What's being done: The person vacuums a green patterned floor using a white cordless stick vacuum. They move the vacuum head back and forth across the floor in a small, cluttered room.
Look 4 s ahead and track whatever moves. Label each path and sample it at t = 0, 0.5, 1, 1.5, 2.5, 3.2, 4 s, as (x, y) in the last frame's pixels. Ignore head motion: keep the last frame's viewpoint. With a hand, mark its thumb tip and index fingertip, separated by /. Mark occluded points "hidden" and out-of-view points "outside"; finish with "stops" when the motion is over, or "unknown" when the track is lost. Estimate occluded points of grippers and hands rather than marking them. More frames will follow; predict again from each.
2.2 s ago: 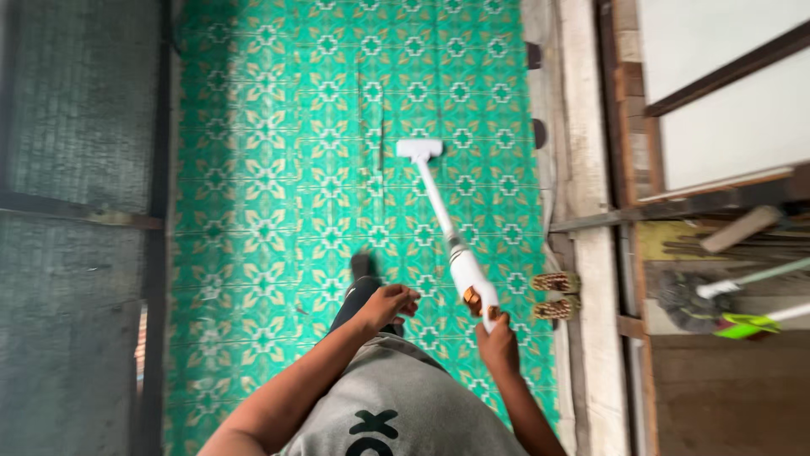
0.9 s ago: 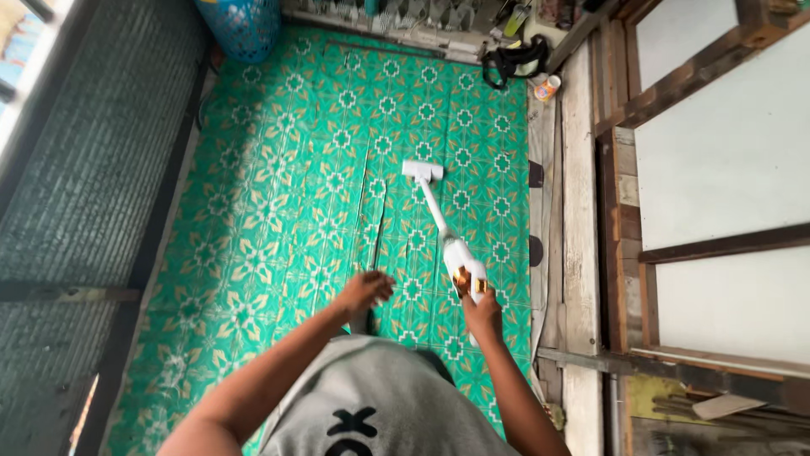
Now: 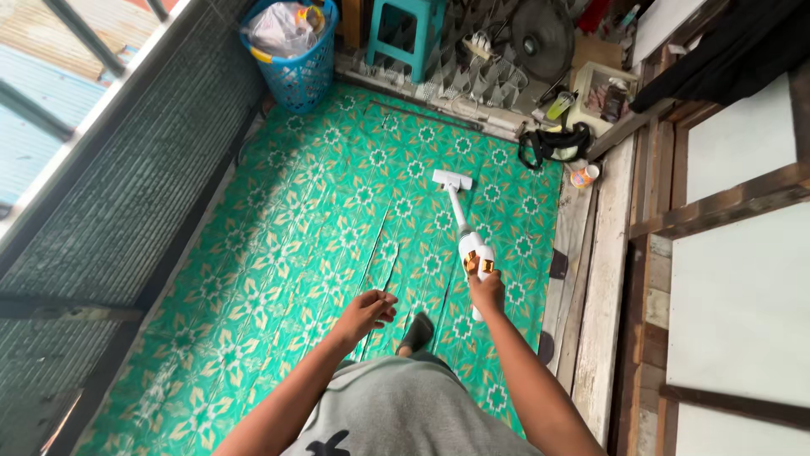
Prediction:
white cordless stick vacuum: (470, 241) (444, 330) outside outside (443, 321) (439, 248) (466, 149)
left hand: (389, 298)/(394, 302) (372, 377)/(380, 379) outside outside (367, 360)/(374, 365) (348, 285)/(358, 290) (405, 196)/(409, 204)
right hand: (471, 267)/(486, 277) (450, 389)/(466, 391) outside outside (450, 374)/(466, 373) (452, 294)/(467, 295) (468, 180)/(485, 186)

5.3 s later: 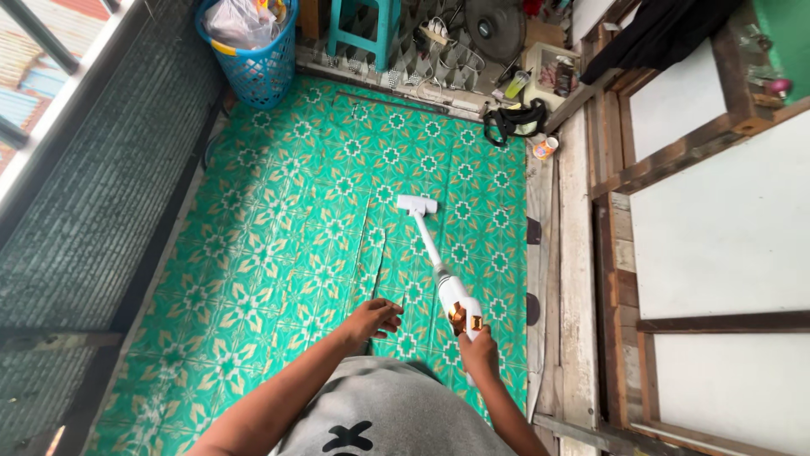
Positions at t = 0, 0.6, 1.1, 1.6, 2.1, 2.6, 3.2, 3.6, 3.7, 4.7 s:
white cordless stick vacuum: (447, 281) (434, 452) outside (439, 315) (449, 203) (454, 146) (456, 197) (443, 284) (440, 311) (439, 380)
left hand: (395, 307)/(400, 313) outside outside (450, 348)/(462, 333) (453, 233)/(462, 220) (462, 176)/(469, 161) (471, 227)/(478, 211) (460, 319)/(465, 298) (455, 344)/(462, 325) (447, 416)/(462, 396)
right hand: (464, 331)/(478, 331) outside outside (456, 390)/(452, 400) (457, 250)/(454, 263) (469, 179)/(466, 192) (479, 242)/(476, 256) (463, 342)/(459, 357) (457, 375)/(454, 390) outside

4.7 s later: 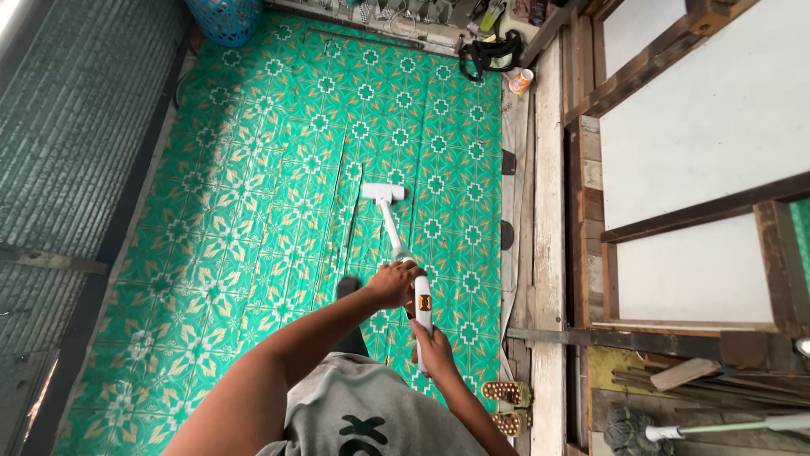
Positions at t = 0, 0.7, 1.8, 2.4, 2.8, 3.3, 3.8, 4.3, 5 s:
white cordless stick vacuum: (401, 258) (412, 112) (433, 1) (423, 119) (420, 191) (411, 244) (420, 181) (432, 88) outside
left hand: (411, 294)/(424, 276) (425, 143)/(431, 130) (447, 34)/(450, 21) (443, 155)/(449, 139) (433, 233)/(442, 217) (416, 291)/(430, 270) (431, 215)/(440, 199) (401, 109)/(406, 101) (389, 22)/(390, 23)
right hand: (415, 322)/(414, 336) (425, 156)/(424, 174) (452, 24)/(453, 43) (446, 168)/(450, 189) (432, 251)/(432, 272) (411, 317)/(412, 335) (430, 234)/(430, 254) (442, 128)/(442, 149) (446, 26)/(445, 49)

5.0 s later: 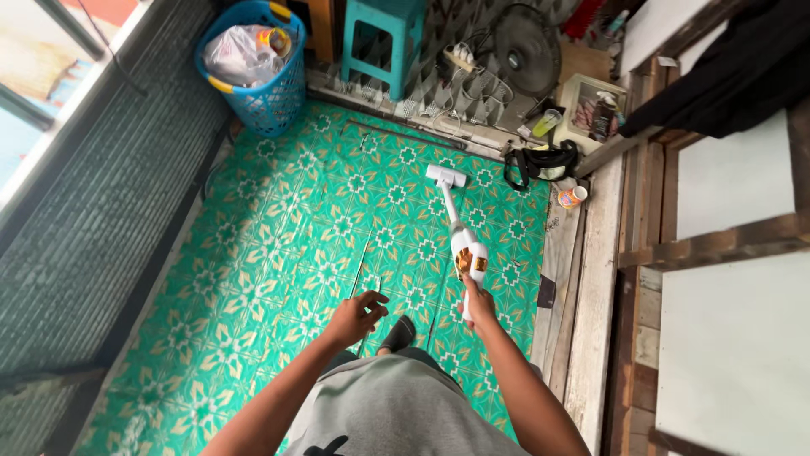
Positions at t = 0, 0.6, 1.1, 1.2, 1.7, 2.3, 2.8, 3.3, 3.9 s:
white cordless stick vacuum: (461, 236) (423, 302) outside outside outside outside (401, 363) (443, 246) (439, 271)
left hand: (382, 309)/(385, 300) (356, 359)/(362, 349) outside outside outside outside (315, 436)/(323, 431) (368, 318)/(374, 316) (350, 336)/(355, 334)
right hand: (467, 277)/(464, 297) (427, 351)/(423, 372) outside outside outside outside (406, 431)/outside (451, 291)/(450, 318) (446, 312)/(447, 337)

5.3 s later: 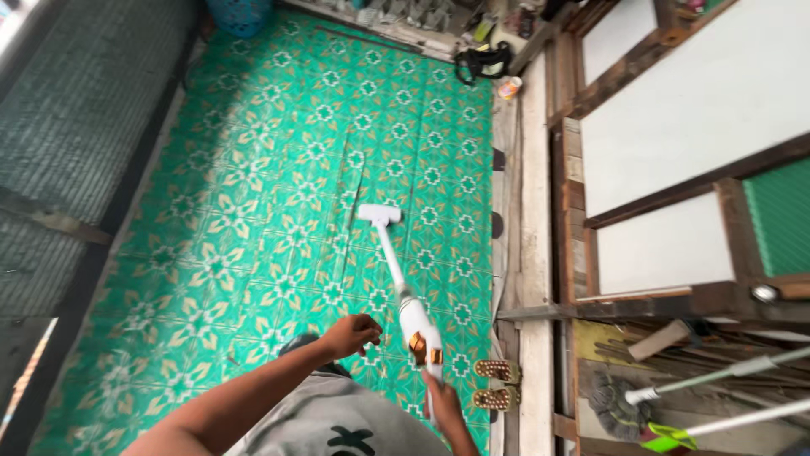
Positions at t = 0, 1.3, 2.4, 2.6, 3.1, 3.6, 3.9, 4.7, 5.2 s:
white cordless stick vacuum: (409, 307) (398, 142) (381, 11) (357, 25) (278, 90) (234, 210) (239, 233) (279, 118) (292, 62)
left hand: (375, 331)/(379, 331) (351, 159)/(355, 163) (352, 42)/(356, 60) (359, 49)/(361, 69) (261, 122)/(256, 125) (214, 270)/(206, 274) (247, 292)/(240, 299) (291, 148)/(283, 155) (308, 97)/(301, 103)
right hand: (424, 368)/(423, 387) (411, 179)/(414, 203) (364, 44)/(371, 54) (341, 61)/(342, 62) (333, 130)/(332, 140) (335, 248)/(324, 262) (330, 294)/(320, 308) (378, 221)/(367, 234) (371, 126)/(362, 142)

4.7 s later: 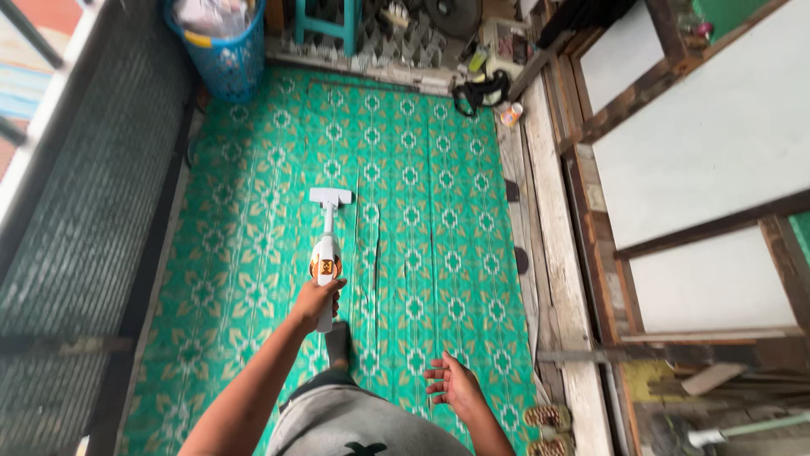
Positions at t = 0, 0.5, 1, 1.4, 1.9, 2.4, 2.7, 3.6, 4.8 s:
white cordless stick vacuum: (325, 248) (330, 177) (350, 128) (368, 94) (374, 127) (356, 160) (343, 177) (381, 241) (357, 112)
left hand: (343, 281)/(334, 289) (353, 216)/(345, 222) (366, 163)/(359, 170) (390, 118)/(384, 123) (394, 150)/(392, 159) (379, 194)/(383, 206) (364, 215)/(362, 218) (391, 287)/(386, 293) (369, 140)/(363, 144)
right hand: (446, 351)/(432, 361) (425, 239)/(414, 254) (425, 167)/(416, 182) (463, 126)/(455, 140) (413, 151)/(409, 170) (375, 213)/(371, 223) (393, 222)/(390, 234) (470, 251)/(463, 264) (457, 165)/(448, 177)

